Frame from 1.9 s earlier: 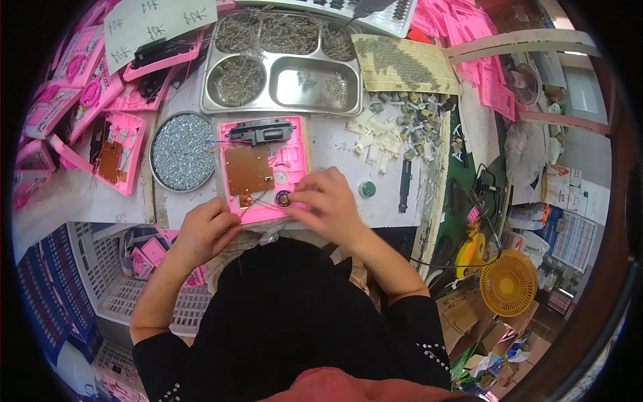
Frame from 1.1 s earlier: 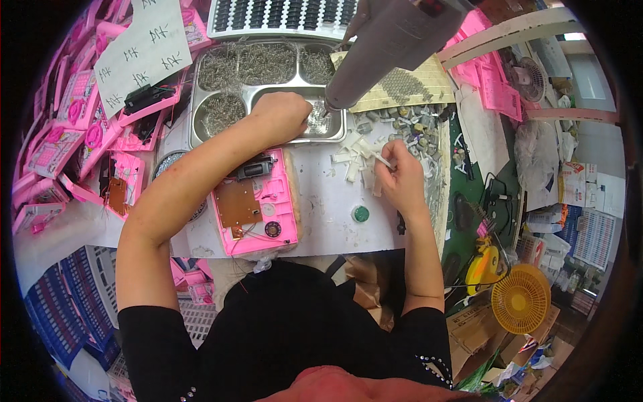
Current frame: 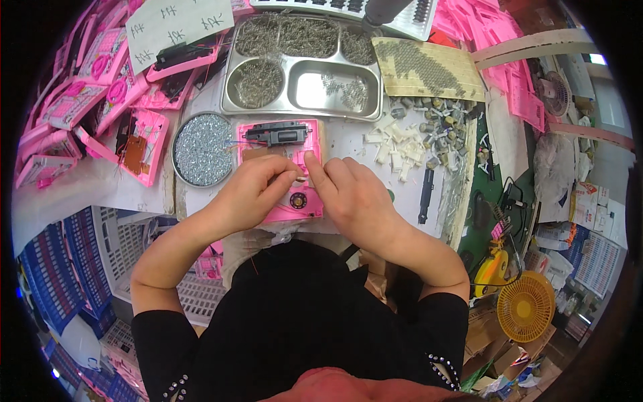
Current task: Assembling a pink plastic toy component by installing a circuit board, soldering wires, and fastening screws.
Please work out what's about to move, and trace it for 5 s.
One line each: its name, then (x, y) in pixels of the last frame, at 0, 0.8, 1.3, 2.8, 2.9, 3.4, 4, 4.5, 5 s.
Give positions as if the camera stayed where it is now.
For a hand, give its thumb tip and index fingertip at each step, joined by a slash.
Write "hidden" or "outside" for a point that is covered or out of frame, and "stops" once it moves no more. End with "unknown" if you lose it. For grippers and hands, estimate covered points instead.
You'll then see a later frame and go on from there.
white plastic latch piece: (302, 179) (324, 194) (300, 182) hidden hidden (297, 182) (306, 181) stops
left hand: (294, 173)/(297, 177) (280, 206)/(279, 194) (275, 195)/(275, 185) (310, 174)/(307, 171) (305, 171)/(304, 167) (276, 169)/(274, 164) (299, 207)/(308, 190) (261, 193)/(263, 184) (214, 160)/(211, 156)
right hand: (329, 194)/(311, 155) (330, 206)/(326, 185) (324, 192)/(315, 178) (318, 200)/(320, 191) (319, 199)/(319, 189) (311, 191)/(308, 180) (393, 151)/(391, 141) (338, 124)/(336, 118) (382, 106)/(379, 101)

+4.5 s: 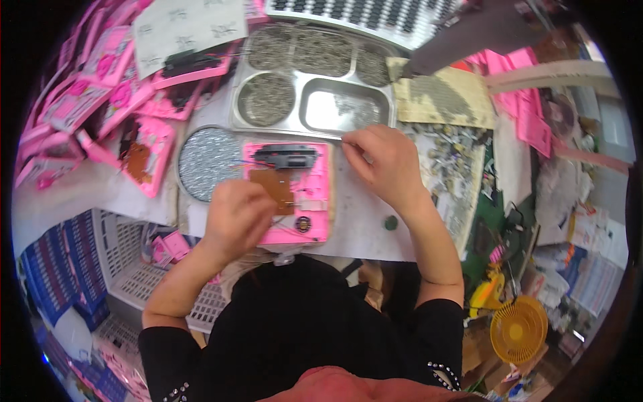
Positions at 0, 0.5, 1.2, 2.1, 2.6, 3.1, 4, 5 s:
small silver motor: hidden hidden hidden (422, 206) (415, 215) (417, 221) (395, 220) (339, 246)
left hand: (269, 213)/(271, 204) (222, 174)/(218, 171) (256, 193)/(255, 188) (421, 111)/(417, 107) (407, 90)/(406, 86) (424, 102)/(424, 96) (318, 253)/(325, 247) (324, 254)/(326, 236)
right hand: (351, 147)/(349, 142) (396, 131)/(393, 124) (409, 145)/(412, 131) (423, 218)/(425, 194) (414, 227)/(416, 201) (414, 234)/(419, 209) (396, 229)/(397, 214) (335, 257)/(340, 227)

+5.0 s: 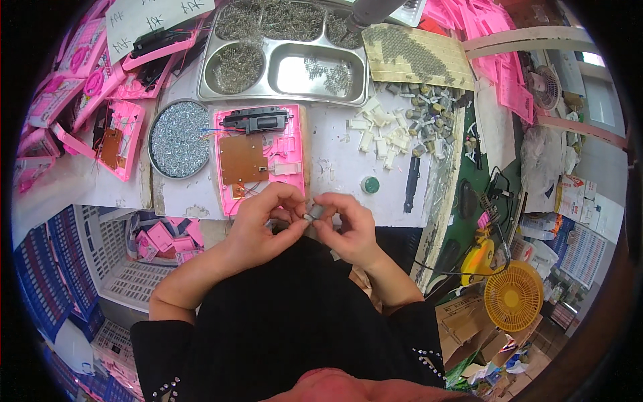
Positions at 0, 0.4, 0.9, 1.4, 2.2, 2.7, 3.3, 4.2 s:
small silver motor: (315, 211) (309, 217) (301, 211) (323, 199) (290, 145) (289, 147) (289, 144) hidden
left hand: (301, 221)/(301, 200) (289, 217)/(288, 209) (282, 211)/(276, 205) (275, 149)/(271, 143) (258, 171)/(254, 167) (260, 174)/(257, 170) (267, 170)/(263, 166) (249, 152)/(245, 145)
right hand: (313, 224)/(315, 191) (302, 225)/(305, 206) (296, 220)/(297, 201) (318, 204)/(320, 189) (293, 153)/(293, 137) (294, 156)/(297, 142) (297, 152)/(295, 139) (262, 148)/(257, 135)

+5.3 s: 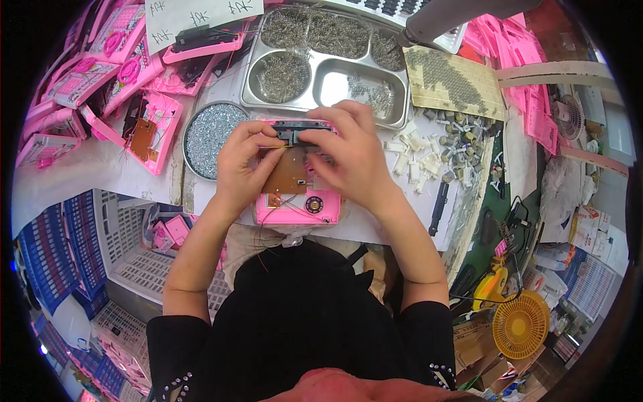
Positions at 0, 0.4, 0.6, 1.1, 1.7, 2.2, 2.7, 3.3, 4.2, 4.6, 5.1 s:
thin yellow and purple wire pair: (276, 148) (278, 159) (276, 158) (279, 158) (273, 154) (301, 148) (321, 151) (315, 154) (320, 156) hidden hidden
left hand: (279, 150)/(279, 143) (278, 157)/(274, 149) (279, 157)/(275, 149) (278, 158)/(275, 151) (266, 154)/(263, 148) (271, 158)/(267, 155) (314, 169)/(323, 143) (304, 155)/(308, 147) (314, 157)/(314, 150) (313, 166)/(311, 161) (314, 174)/(315, 169)
right hand: (316, 155)/(310, 138) (299, 157)/(299, 148) (297, 153)/(294, 147) (299, 154)/(300, 147) (293, 157)/(290, 148) (330, 162)/(332, 157) (327, 154)/(329, 148) (323, 178)/(329, 147) (337, 170)/(340, 163) (375, 234)/(381, 223) (513, 262)/(514, 259)

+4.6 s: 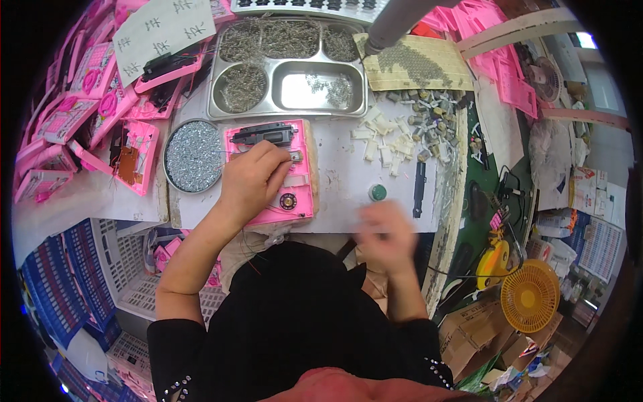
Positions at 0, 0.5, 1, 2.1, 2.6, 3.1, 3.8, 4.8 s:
black-handled soldering iron: (497, 235) (509, 243) (459, 230) (365, 203) (367, 204) (371, 206) (377, 198) (363, 194)
right hand: (358, 223)/(361, 211) (512, 236)/(513, 232) (459, 235)/(459, 222) (341, 205)/(351, 192) (343, 205)/(354, 193) (347, 206)/(357, 194) (351, 198)/(363, 186) (339, 195)/(348, 183)

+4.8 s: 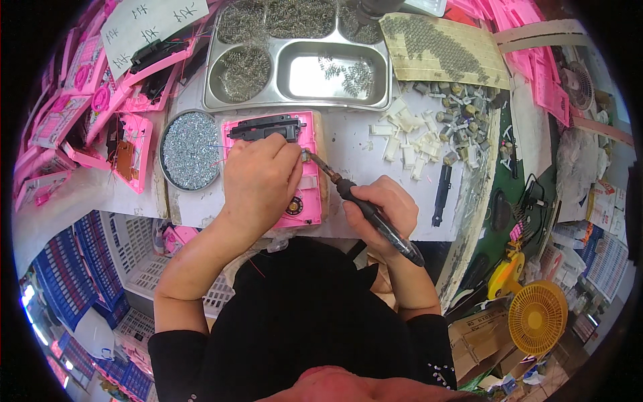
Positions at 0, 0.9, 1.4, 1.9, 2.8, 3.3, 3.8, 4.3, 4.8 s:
black-handled soldering iron: (372, 214) (392, 215) (397, 212) (392, 205) (319, 158) (317, 164) (296, 177) (306, 182) (357, 213)
thin red and blue battery wires: hidden hidden (243, 147) (255, 142) (273, 146) (276, 151) (269, 155) (272, 156) (271, 145)
left hand: (296, 158)/(296, 154) (259, 151)/(251, 141) (243, 155)/(234, 134) (247, 155)/(246, 147) (269, 152)/(267, 146) (265, 154)/(263, 153) (264, 159)/(262, 151) (266, 166)/(264, 165) (267, 153)/(261, 148)
right hand: (346, 201)/(357, 190) (366, 200)/(381, 189) (368, 196)/(381, 183) (362, 190)/(377, 171) (280, 148)/(279, 111) (287, 156)/(287, 122) (278, 157)/(265, 135) (280, 158)/(275, 139) (329, 197)/(334, 181)

